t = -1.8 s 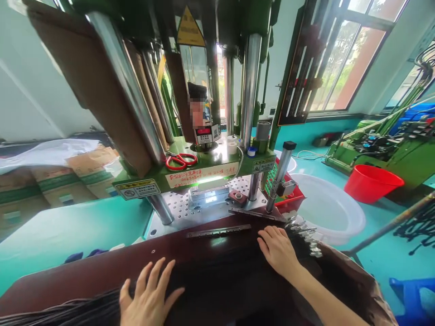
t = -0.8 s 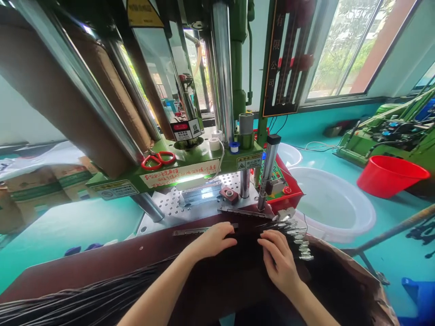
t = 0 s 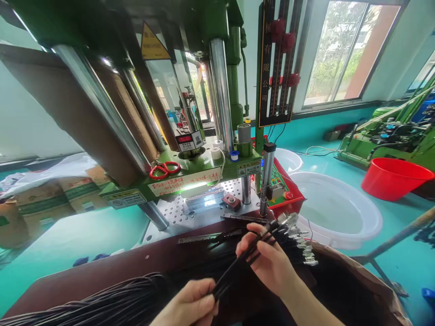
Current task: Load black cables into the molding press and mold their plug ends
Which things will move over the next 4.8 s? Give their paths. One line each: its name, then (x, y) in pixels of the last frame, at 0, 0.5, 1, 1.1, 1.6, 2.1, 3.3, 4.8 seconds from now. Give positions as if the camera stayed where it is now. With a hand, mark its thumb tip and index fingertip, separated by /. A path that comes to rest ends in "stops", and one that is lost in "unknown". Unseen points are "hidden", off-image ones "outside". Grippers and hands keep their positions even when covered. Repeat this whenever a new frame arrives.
small bunch of black cables with metal plugs: (241, 260) (243, 285) (287, 250) (290, 252) (264, 277) (241, 295) (186, 272) (213, 279)
slotted metal plug-holder bar: (209, 236) (209, 236) (209, 236) (209, 236) (209, 236) (209, 236) (209, 234) (223, 253)
left hand: (219, 294)/(216, 313) (240, 301)/(242, 315) (281, 247)/(287, 257) (285, 249)/(289, 265) (264, 279)/(272, 281) (244, 276)/(251, 287) (190, 259)/(196, 267) (224, 270)/(222, 277)
right hand: (259, 243)/(249, 229) (241, 268)/(232, 270) (289, 244)/(274, 233) (291, 246)/(277, 235) (253, 270)/(239, 264) (220, 261)/(214, 257) (227, 242)/(225, 238) (230, 258)/(226, 263)

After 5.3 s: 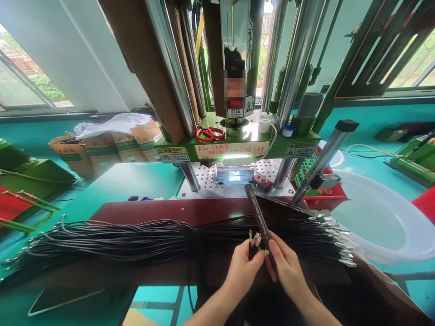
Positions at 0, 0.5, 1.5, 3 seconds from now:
small bunch of black cables with metal plugs: (254, 249) (248, 245) (245, 241) (240, 246)
slotted metal plug-holder bar: (261, 225) (263, 228) (258, 227) (250, 231)
left hand: (265, 249)/(265, 253) (259, 240)/(251, 244) (255, 234)/(248, 243) (239, 227)/(236, 236)
right hand: (269, 240)/(262, 230) (272, 240)/(265, 229) (269, 241)/(262, 230) (261, 247)/(255, 234)

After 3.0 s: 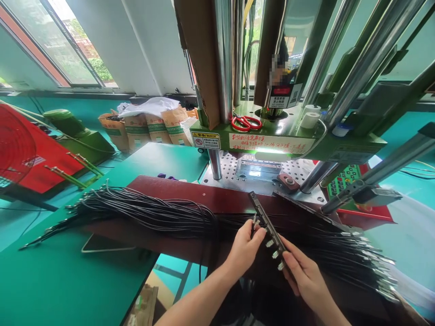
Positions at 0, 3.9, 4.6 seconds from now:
small bunch of black cables with metal plugs: (260, 244) (265, 187) (263, 186)
slotted metal plug-holder bar: (269, 231) (270, 175) hidden
left hand: (262, 225)/(257, 233) (256, 171)/(254, 171) (247, 166)/(249, 166)

